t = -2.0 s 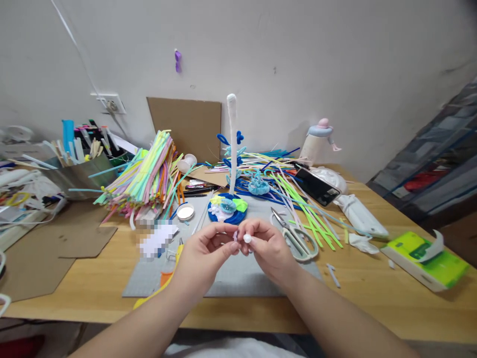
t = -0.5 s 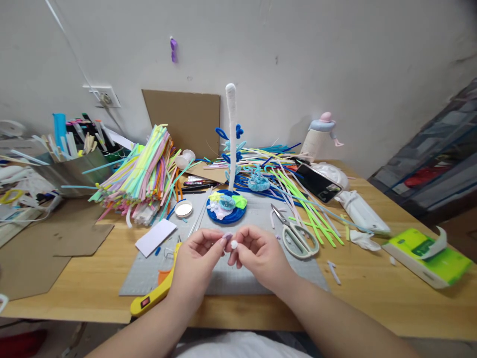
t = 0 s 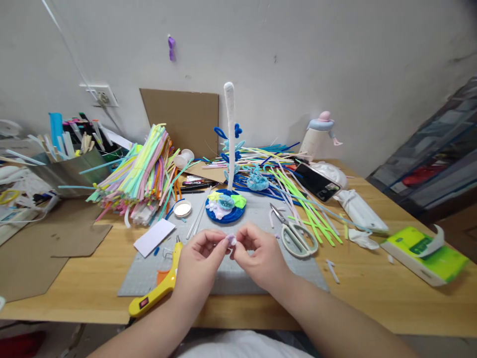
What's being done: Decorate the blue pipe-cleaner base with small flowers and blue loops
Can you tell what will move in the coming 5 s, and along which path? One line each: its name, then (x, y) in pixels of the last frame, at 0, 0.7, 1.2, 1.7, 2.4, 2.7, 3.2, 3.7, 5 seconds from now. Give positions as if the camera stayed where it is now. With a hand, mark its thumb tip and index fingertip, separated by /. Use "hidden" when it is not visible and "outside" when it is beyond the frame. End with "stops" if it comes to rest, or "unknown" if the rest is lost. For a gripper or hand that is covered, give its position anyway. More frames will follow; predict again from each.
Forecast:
larger lilac pipe-cleaner flower: (230, 241) (232, 241) (228, 243) (226, 240) (223, 242) (224, 242) (222, 242) (222, 245) (241, 247)
small white flower center: (233, 241) (232, 240) (228, 239) (225, 238) (222, 240) (223, 239) (222, 240) hidden (241, 246)
left hand: (233, 240)/(228, 241) (234, 242)/(231, 243) (226, 236)/(226, 237) (231, 240)/(231, 240) (226, 241)/(228, 244) (225, 239)/(226, 241) (226, 241)/(228, 242) (231, 246)/(226, 252) unknown
right hand: (235, 245)/(238, 247) (233, 243)/(236, 246) (232, 235)/(234, 244) (231, 238)/(233, 250) (229, 242)/(231, 253) (227, 244)/(228, 249) (225, 243)/(228, 247) (227, 247)/(230, 253) (256, 221)/(257, 225)

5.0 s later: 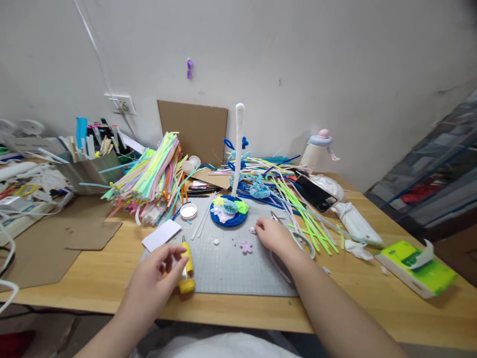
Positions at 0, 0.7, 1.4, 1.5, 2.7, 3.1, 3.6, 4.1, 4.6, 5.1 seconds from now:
yellow hot glue gun: hidden (197, 249) (271, 217) (271, 218) (258, 224) (255, 224) (256, 226) (254, 226) (256, 227) (255, 230)
small white flower center: (216, 242) hidden hidden hidden (238, 236) (237, 239) (237, 241) stops
right hand: (258, 225)/(259, 230) (223, 269)/(215, 247) (264, 225)/(263, 218) (264, 225)/(263, 218) (240, 232)/(244, 222) (237, 235)/(240, 224) (237, 237)/(241, 226) (237, 238)/(240, 226) (237, 236)/(241, 228) (233, 237)/(239, 230)

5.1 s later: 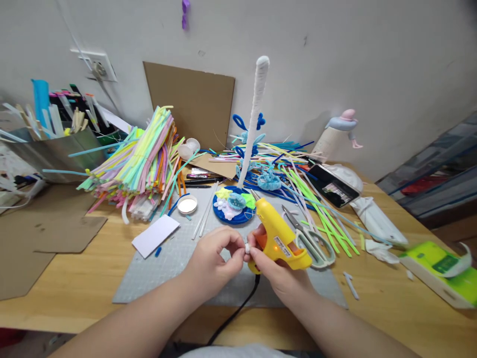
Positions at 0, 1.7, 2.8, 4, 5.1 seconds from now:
yellow hot glue gun: (278, 239) hidden (242, 266) stops
smaller lilac pipe-cleaner flower: hidden (260, 229) (256, 233) (225, 226) (226, 230)
small white flower center: (247, 249) (217, 228) (211, 220) (226, 225) (228, 227)
left hand: (244, 252)/(245, 256) (213, 228)/(209, 230) (209, 222)/(204, 225) (221, 230)/(221, 230) (231, 234)/(232, 234)

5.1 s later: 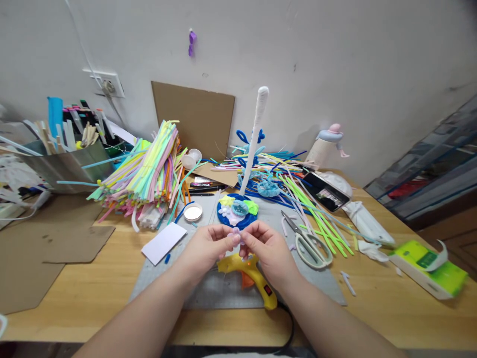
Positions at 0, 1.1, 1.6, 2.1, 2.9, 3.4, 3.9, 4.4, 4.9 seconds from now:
yellow hot glue gun: (248, 272) (248, 272) (248, 272) (261, 290) (143, 266) (70, 252) stops
larger lilac pipe-cleaner flower: hidden hidden hidden (278, 256) (278, 256) (278, 256) (281, 251) (250, 242) (255, 247)
smaller lilac pipe-cleaner flower: (235, 234) (227, 224) (268, 238) (265, 233) (265, 233) (265, 233) (264, 232) (260, 222) (255, 219)
small white flower center: hidden hidden hidden (278, 255) (278, 255) (278, 255) (264, 248) (251, 242) (254, 246)
small white flower center: (235, 232) (227, 223) (268, 236) (265, 232) (265, 232) (265, 232) (263, 227) (261, 222) (255, 219)
left hand: (242, 236)/(241, 238) (234, 226)/(232, 228) (278, 251)/(276, 250) (285, 280)/(289, 271) unknown
right hand: (243, 232)/(246, 237) (272, 223)/(272, 235) unknown

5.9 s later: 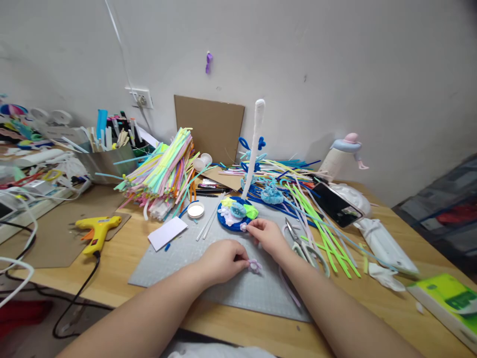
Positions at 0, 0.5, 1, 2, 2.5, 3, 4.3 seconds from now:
larger lilac pipe-cleaner flower: (254, 266) (255, 264) (222, 231) (226, 221) (255, 284) (255, 304) (242, 251)
smaller lilac pipe-cleaner flower: (244, 227) (242, 227) (248, 224) (261, 219) (255, 223) (257, 222) (242, 234)
small white flower center: (254, 265) (256, 263) (223, 230) (226, 221) (255, 284) (256, 302) hidden
small white flower center: (244, 226) (242, 226) (248, 223) (261, 218) (255, 222) (257, 221) (242, 234)
left hand: (250, 263)/(247, 266) (249, 263)/(246, 266) (220, 228)/(218, 233) (220, 220)/(218, 225) (250, 279)/(247, 283) (253, 301)/(251, 302) (243, 235)/(236, 241)
right hand: (245, 226)/(248, 230) (245, 226)/(246, 230) (251, 224)/(253, 226) (262, 216)/(263, 220) (257, 223)/(259, 228) (257, 222)/(261, 229) (246, 234)/(249, 239)

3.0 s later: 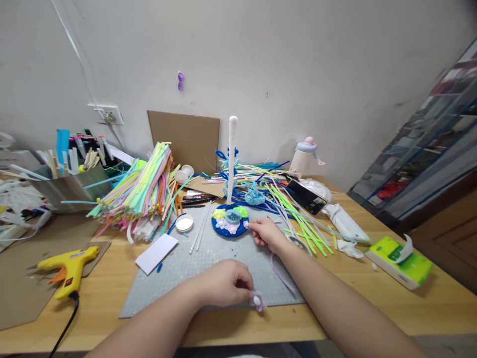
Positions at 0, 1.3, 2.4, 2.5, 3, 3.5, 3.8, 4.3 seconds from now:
larger lilac pipe-cleaner flower: (257, 300) (237, 254) (244, 258) stops
smaller lilac pipe-cleaner flower: (247, 225) (236, 238) (244, 229) stops
small white flower center: (257, 299) hidden (244, 257) stops
small white flower center: (247, 224) (236, 238) (244, 228) stops
left hand: (254, 298)/(253, 300) (237, 238)/(231, 246) (241, 261)/(240, 265) (241, 262)/(240, 265) (242, 262)/(240, 265) (242, 262)/(241, 264) (241, 262)/(241, 264) (231, 256)/(234, 251)
right hand: (246, 224)/(252, 230) (239, 237)/(243, 242) (246, 229)/(251, 236) stops

